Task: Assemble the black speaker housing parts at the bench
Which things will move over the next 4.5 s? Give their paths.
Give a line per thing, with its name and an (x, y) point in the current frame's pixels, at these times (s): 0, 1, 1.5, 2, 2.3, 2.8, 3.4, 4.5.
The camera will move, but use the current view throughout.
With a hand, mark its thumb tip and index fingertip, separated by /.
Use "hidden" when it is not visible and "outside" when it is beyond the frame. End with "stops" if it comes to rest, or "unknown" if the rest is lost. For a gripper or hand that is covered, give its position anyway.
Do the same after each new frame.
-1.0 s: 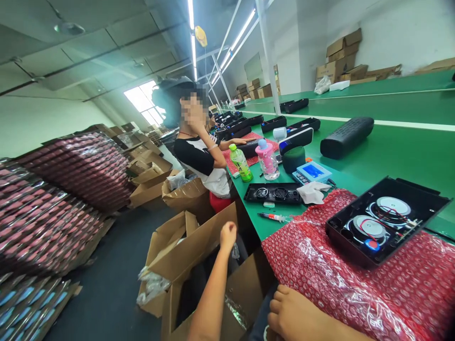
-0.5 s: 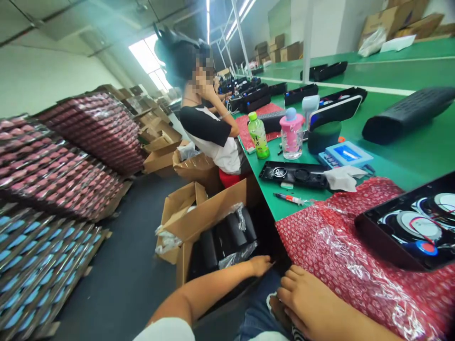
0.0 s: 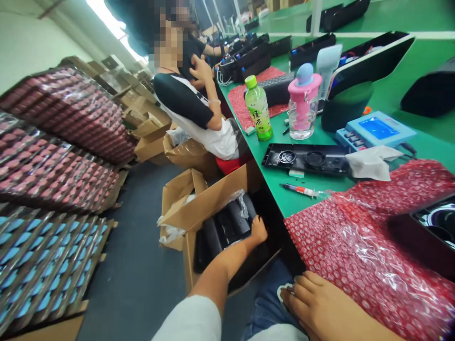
black speaker housing with two drivers: (430, 232) (430, 232) (430, 232) (430, 232) (430, 232) (430, 232) (407, 195) (407, 204)
black speaker grille cover: hidden hidden hidden hidden (425, 156) hidden hidden outside

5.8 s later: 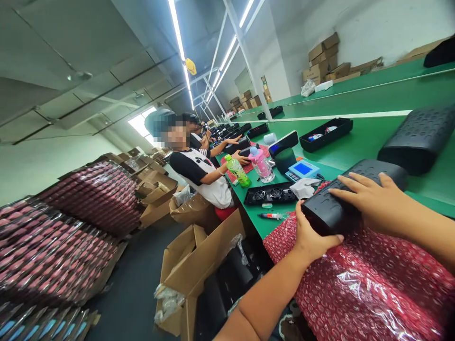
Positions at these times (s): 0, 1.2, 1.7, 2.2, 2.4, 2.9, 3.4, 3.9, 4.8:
black speaker housing with two drivers: (348, 208) (357, 207) (357, 205) (341, 197) (345, 173) (346, 176) stops
black speaker grille cover: (357, 189) (361, 192) (361, 189) (334, 184) hidden hidden hidden hidden hidden
left hand: (350, 243)/(303, 203) (342, 229)/(320, 198) (396, 201)/(375, 154) (369, 193)/(353, 149) (357, 167)/(321, 138) (350, 180)/(329, 152) (351, 186)/(326, 150) (347, 190)/(329, 150) (347, 190)/(331, 149)
right hand: (373, 209)/(331, 193) (345, 182)/(336, 172) outside outside (377, 171)/(377, 148) (347, 185)/(363, 159) (344, 184)/(361, 160) (343, 184)/(366, 157) (341, 183)/(360, 161)

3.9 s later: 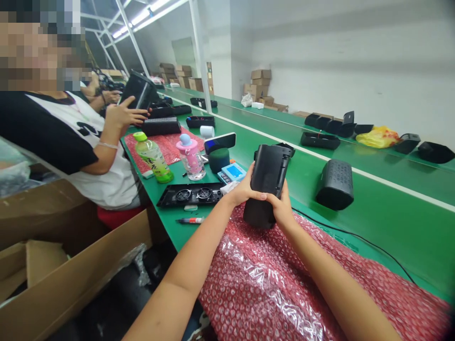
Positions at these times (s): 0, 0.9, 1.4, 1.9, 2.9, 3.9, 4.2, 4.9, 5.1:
black speaker housing with two drivers: (287, 150) (287, 150) (287, 150) (287, 150) (287, 150) (287, 150) (303, 166) (354, 220) (382, 276)
left hand: (267, 199)/(257, 161) (266, 199)/(259, 161) (266, 199)/(256, 161) (267, 199)/(257, 161) (267, 199)/(256, 161) (267, 188)/(255, 160) (269, 190)/(254, 162) (268, 187)/(257, 162) (267, 186)/(257, 161)
right hand: (264, 193)/(279, 173) (263, 193)/(275, 175) (263, 193)/(274, 178) (262, 193)/(274, 176) (262, 193)/(275, 176) (295, 179)/(288, 179) (310, 167)/(308, 173) (364, 223)/(360, 221) (388, 265)/(388, 262)

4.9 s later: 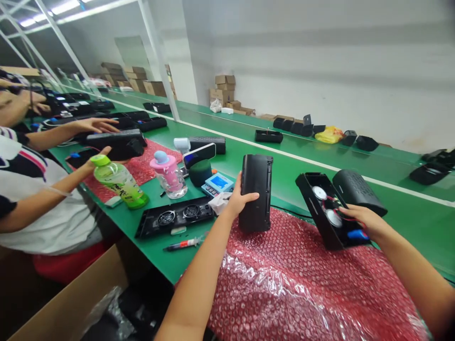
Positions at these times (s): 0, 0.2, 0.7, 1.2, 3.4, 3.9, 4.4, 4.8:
black speaker housing with two drivers: (255, 192) (256, 192) (258, 193) (260, 194) (271, 200) stops
black speaker housing with two drivers: (331, 210) (358, 250) (390, 265) stops
left hand: (259, 195)/(243, 171) (258, 194)/(242, 170) (260, 196)/(245, 170) (263, 197)/(248, 170) (269, 197)/(260, 179) unknown
right hand: (337, 210)/(334, 209) (359, 240)/(358, 237) (305, 215)/(302, 195) (263, 206)/(274, 189) unknown

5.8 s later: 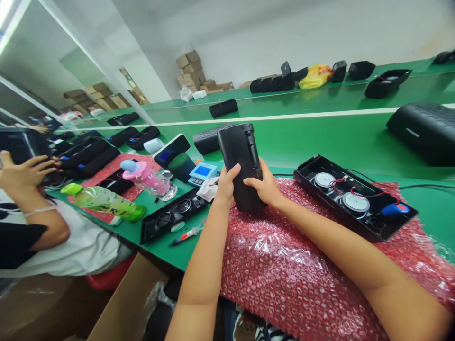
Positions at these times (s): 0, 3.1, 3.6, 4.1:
black speaker housing with two drivers: (242, 168) (247, 194) (247, 190) (232, 219)
black speaker grille cover: hidden (261, 184) (260, 174) (230, 191)
left hand: (240, 165)/(238, 160) (222, 158)/(210, 150) (283, 221)/(247, 185) (225, 209)/(214, 183)
right hand: (244, 180)/(252, 156) (262, 183)/(253, 190) (263, 186)/(259, 187) (230, 198)/(230, 195)

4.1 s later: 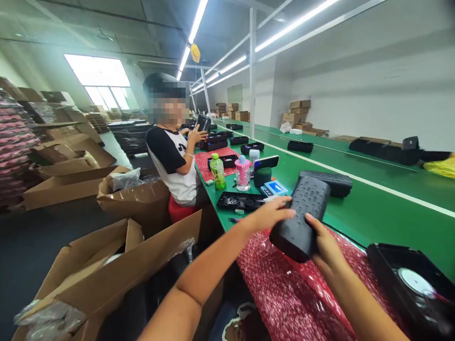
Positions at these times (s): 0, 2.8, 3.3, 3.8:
black speaker housing with two drivers: (299, 230) (288, 223) stops
black speaker grille cover: (303, 212) (290, 211) stops
black speaker housing with two drivers: (416, 289) (410, 293) (407, 236) (403, 174)
left hand: (301, 219)/(293, 198) (395, 238)/(376, 219) unknown

